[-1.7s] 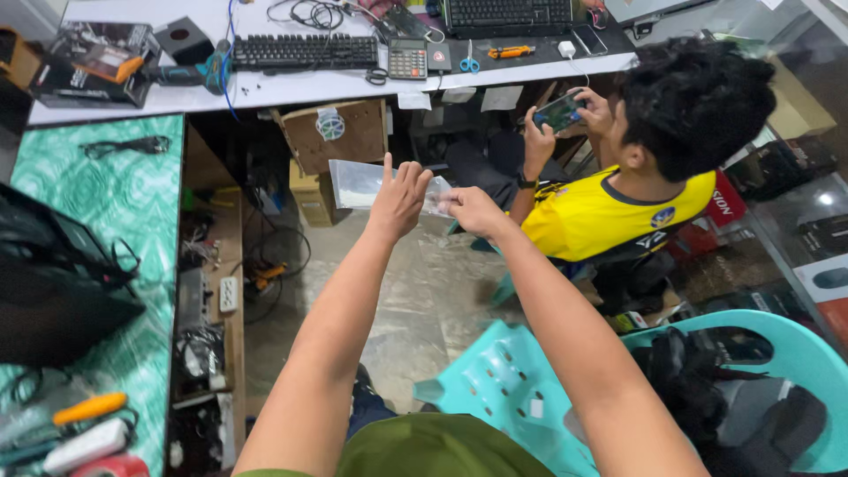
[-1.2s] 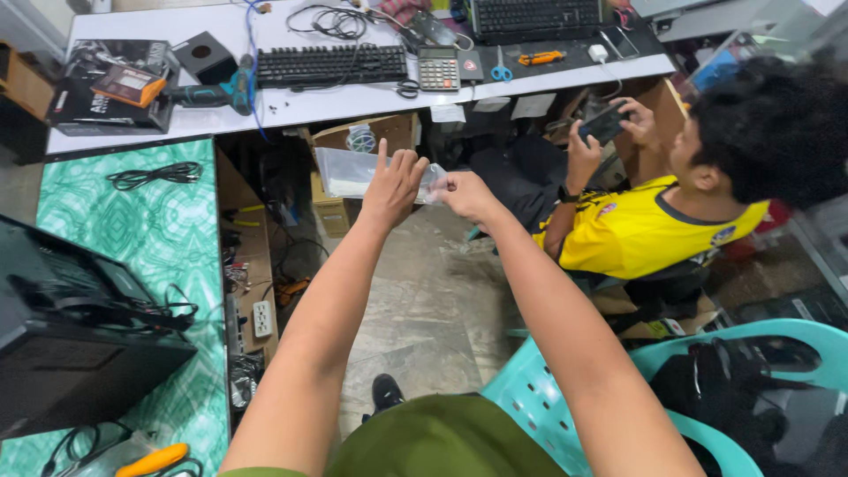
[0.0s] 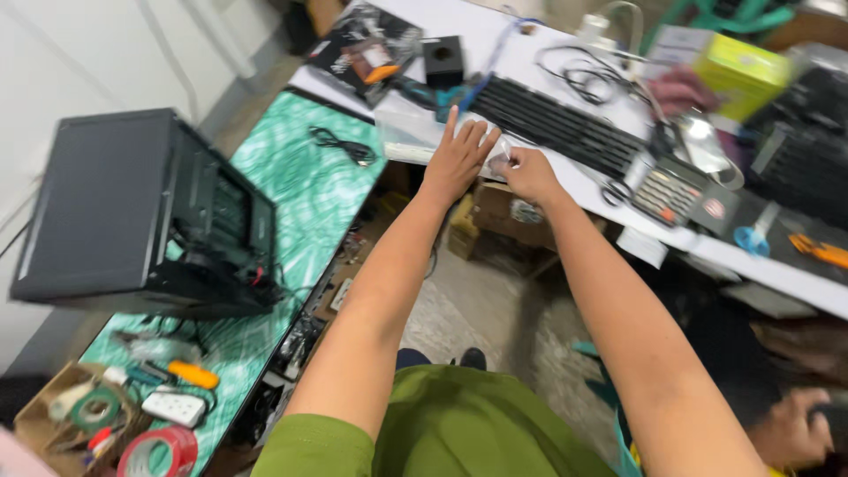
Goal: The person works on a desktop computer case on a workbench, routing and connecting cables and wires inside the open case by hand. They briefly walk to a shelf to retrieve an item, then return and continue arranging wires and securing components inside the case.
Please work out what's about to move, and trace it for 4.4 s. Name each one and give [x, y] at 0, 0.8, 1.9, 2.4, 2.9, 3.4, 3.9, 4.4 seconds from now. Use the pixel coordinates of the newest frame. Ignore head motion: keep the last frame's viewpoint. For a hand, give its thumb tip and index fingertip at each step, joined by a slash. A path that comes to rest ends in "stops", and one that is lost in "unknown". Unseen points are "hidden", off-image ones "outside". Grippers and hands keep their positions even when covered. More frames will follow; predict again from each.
clear plastic bag of zip ties: [427, 139] [292, 123] [309, 162] [316, 142] stops
white zip tie: hidden hidden [370, 155] [316, 118] [275, 192] [282, 250] [300, 295] [285, 301]
bundle of black computer cables: [245, 282] [245, 282] [245, 282] [245, 282] [245, 282] [245, 282] [241, 273] [231, 270]
left hand: [480, 153]/[498, 125] [350, 140]/[355, 113] [359, 195]/[342, 171] [317, 120]/[317, 113] [256, 197]/[253, 191] [293, 291]/[298, 295] [286, 321]/[270, 322] [272, 316]/[250, 315]
right hand: [491, 167]/[490, 167] [360, 135]/[362, 139] [380, 144]/[386, 139] [322, 122]/[325, 111] [271, 205]/[272, 191] [294, 249]/[300, 249] [306, 309]/[282, 281] [301, 308]/[277, 289]

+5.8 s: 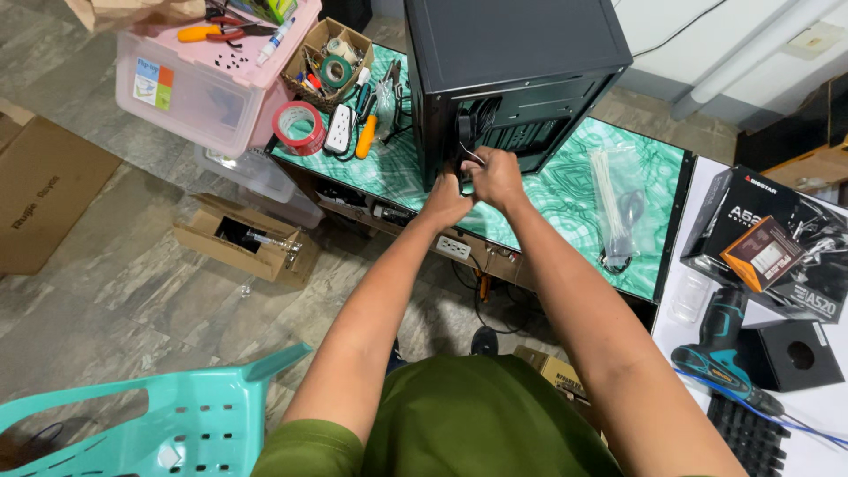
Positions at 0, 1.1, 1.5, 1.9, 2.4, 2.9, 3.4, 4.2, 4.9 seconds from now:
white zip tie: [470, 154] [479, 178] [473, 174] [472, 169] [465, 176] [463, 173] [473, 173] [456, 182] [455, 191]
left hand: [481, 190]/[457, 154] [462, 175]/[465, 171] [461, 181]/[464, 178] [463, 182]/[468, 175] [461, 183]/[464, 177] [460, 181]/[460, 173] [458, 177]/[461, 171] [453, 180]/[449, 165] [437, 163]/[456, 167]
right hand: [463, 166]/[470, 166] [497, 175]/[492, 174] [482, 171]/[479, 168] [482, 171]/[481, 164] [472, 175]/[471, 170] [470, 179]/[471, 172] [481, 186]/[481, 163] [459, 190]/[457, 177] [451, 195]/[451, 187]

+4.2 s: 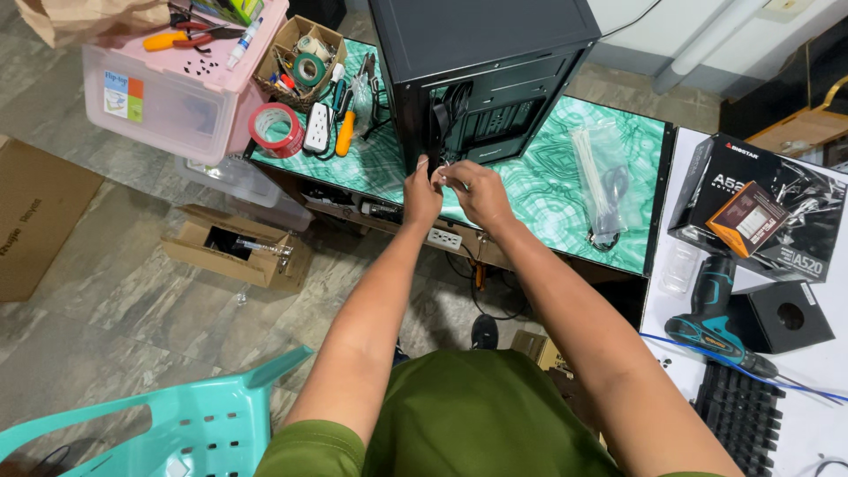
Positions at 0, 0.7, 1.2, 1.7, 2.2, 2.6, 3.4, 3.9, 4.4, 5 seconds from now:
left hand: [439, 170]/[434, 156] [421, 156]/[441, 157] [420, 161]/[439, 159] [420, 159]/[441, 161] [442, 173]/[433, 164] [445, 178]/[423, 152] [443, 173]/[426, 153] [444, 178]/[426, 152] stops

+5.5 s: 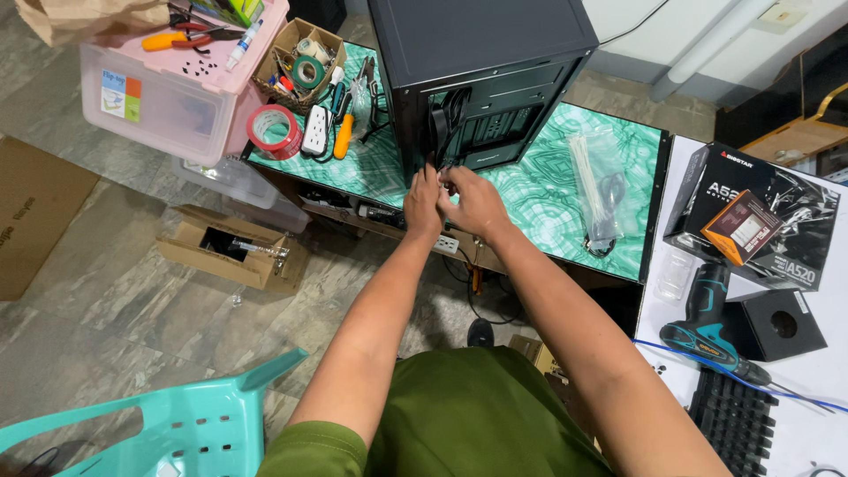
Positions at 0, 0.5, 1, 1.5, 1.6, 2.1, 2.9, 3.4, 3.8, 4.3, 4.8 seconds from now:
left hand: [441, 186]/[430, 156] [435, 172]/[431, 158] [442, 170]/[434, 157] [440, 179]/[424, 164] [441, 182]/[426, 168] [454, 187]/[447, 163] [448, 178]/[449, 172] [446, 194]/[449, 188] [443, 195]/[445, 190] [448, 181]/[443, 179] [447, 182]/[446, 180]
right hand: [442, 192]/[443, 182] [468, 175]/[467, 171] [471, 172]/[467, 170] [432, 187]/[438, 182] [431, 184]/[440, 182] [461, 178]/[464, 181] [473, 175]/[469, 170] [441, 161]/[435, 173] [438, 159]/[434, 162] [469, 171]/[470, 167] [470, 175]/[466, 175]

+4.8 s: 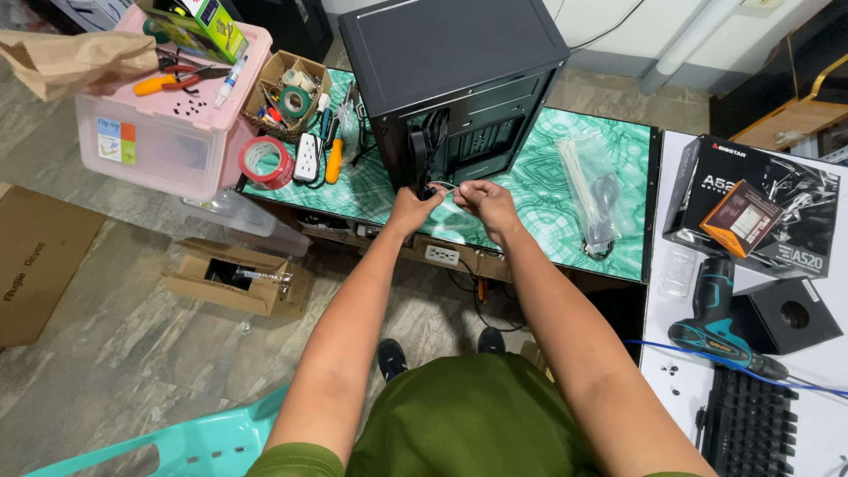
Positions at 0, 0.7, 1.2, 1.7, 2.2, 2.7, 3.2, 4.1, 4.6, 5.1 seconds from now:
left hand: [443, 195]/[442, 192] [444, 194]/[443, 193] [444, 195]/[441, 192] [445, 195]/[442, 191] [452, 196]/[445, 194] [449, 194]/[442, 194] [437, 187]/[431, 187] [439, 190]/[420, 185] [428, 186]/[418, 180] [426, 186]/[413, 181]
right hand: [465, 185]/[462, 186] [463, 184]/[455, 187] [464, 184]/[457, 188] [459, 185]/[455, 189] [453, 188]/[450, 193] [459, 186]/[458, 191] [483, 181]/[482, 183] [445, 186]/[447, 187] [456, 184]/[458, 184] [434, 189]/[439, 189]

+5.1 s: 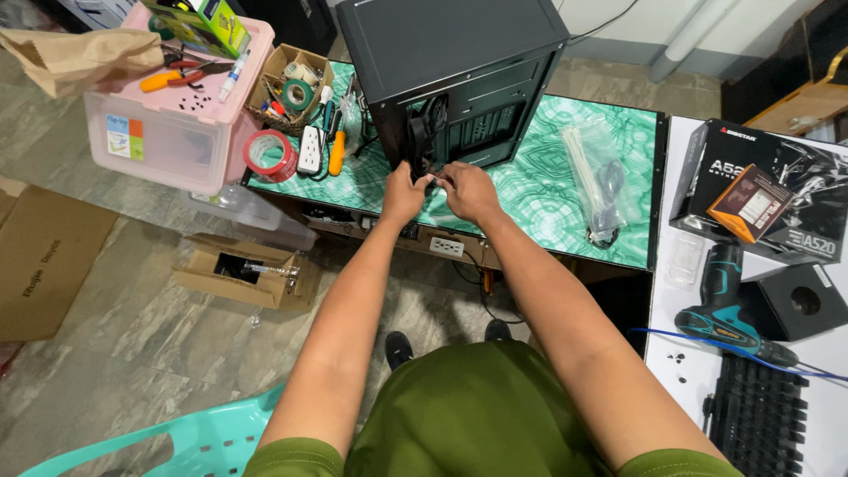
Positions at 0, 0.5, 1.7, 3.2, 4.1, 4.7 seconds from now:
clear plastic bag of zip ties: [594, 176] [594, 176] [594, 176] [553, 170] [536, 182] [536, 188]
white zip tie: [437, 178] [440, 173] [458, 159] stops
left hand: [430, 178]/[417, 174] [434, 181]/[418, 179] [424, 177]/[407, 177] [542, 210]/[511, 202] [534, 206]/[536, 201] [541, 205]/[548, 208]
right hand: [438, 181]/[444, 181] [444, 171]/[450, 173] [528, 188]/[537, 167] [551, 249]/[553, 225] [542, 240]/[543, 221] [545, 236]/[539, 227]

